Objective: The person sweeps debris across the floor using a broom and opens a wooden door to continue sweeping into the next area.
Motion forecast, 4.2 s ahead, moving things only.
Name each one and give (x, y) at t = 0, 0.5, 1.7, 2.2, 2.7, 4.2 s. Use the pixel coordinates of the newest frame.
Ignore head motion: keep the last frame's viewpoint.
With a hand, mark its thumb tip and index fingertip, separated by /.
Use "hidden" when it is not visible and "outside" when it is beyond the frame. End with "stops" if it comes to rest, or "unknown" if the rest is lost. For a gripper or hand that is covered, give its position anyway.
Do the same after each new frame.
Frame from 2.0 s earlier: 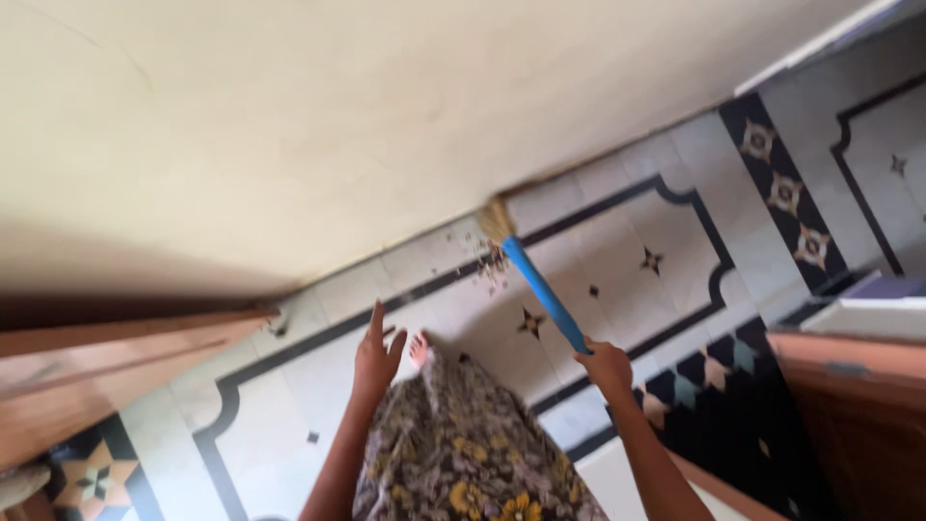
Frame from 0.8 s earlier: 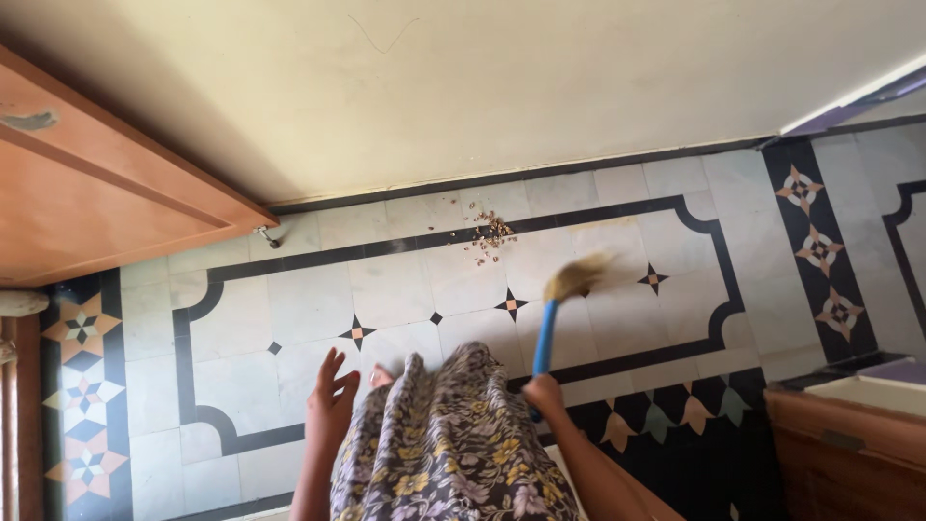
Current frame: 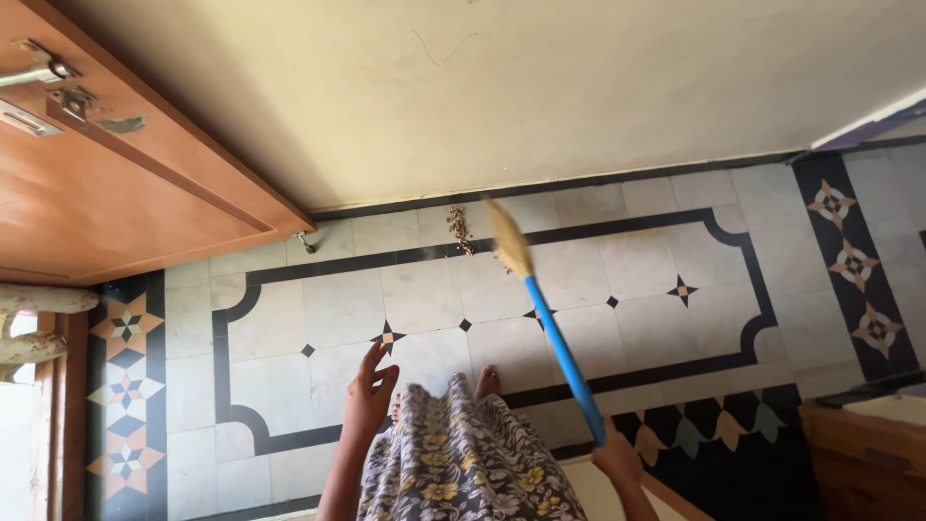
grass broom with blue handle: (550, 327) (527, 335) (527, 308) (445, 384) (468, 291) (526, 332)
left hand: (392, 372)/(376, 343) (387, 377)/(374, 350) (372, 375)/(352, 346) (364, 383)/(347, 354) (353, 394)/(334, 368) (376, 367)/(350, 341)
right hand: (593, 442)/(603, 401) (524, 413)/(531, 407) (556, 419)/(566, 401) (523, 415)/(516, 396) (513, 340)/(516, 325) (593, 353)/(592, 344)

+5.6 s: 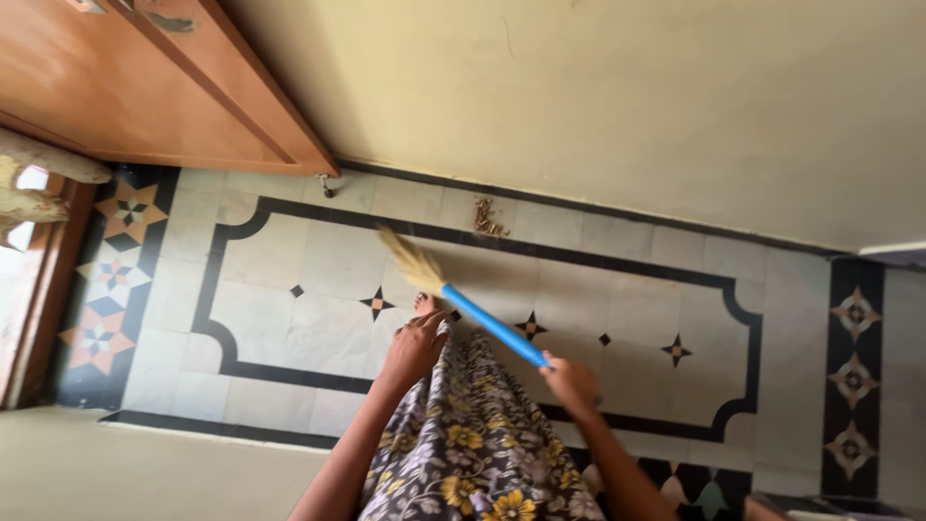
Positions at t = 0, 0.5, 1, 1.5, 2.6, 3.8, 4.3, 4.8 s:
grass broom with blue handle: (477, 314) (517, 270) (540, 225) (567, 226) (630, 283) (598, 329) (575, 342) (552, 395)
left hand: (442, 335)/(442, 312) (428, 266)/(431, 245) (423, 241)/(424, 224) (440, 244)/(440, 226) (502, 286)/(497, 266) (484, 308)/(486, 287) (464, 312)/(462, 292) (371, 345)/(373, 324)
right hand: (542, 367)/(547, 358) (582, 342)/(587, 351) (608, 277)/(601, 255) (631, 271)/(630, 271) (680, 337)/(684, 338) (657, 429)/(658, 421) (614, 423)/(617, 419) (536, 455)/(537, 460)

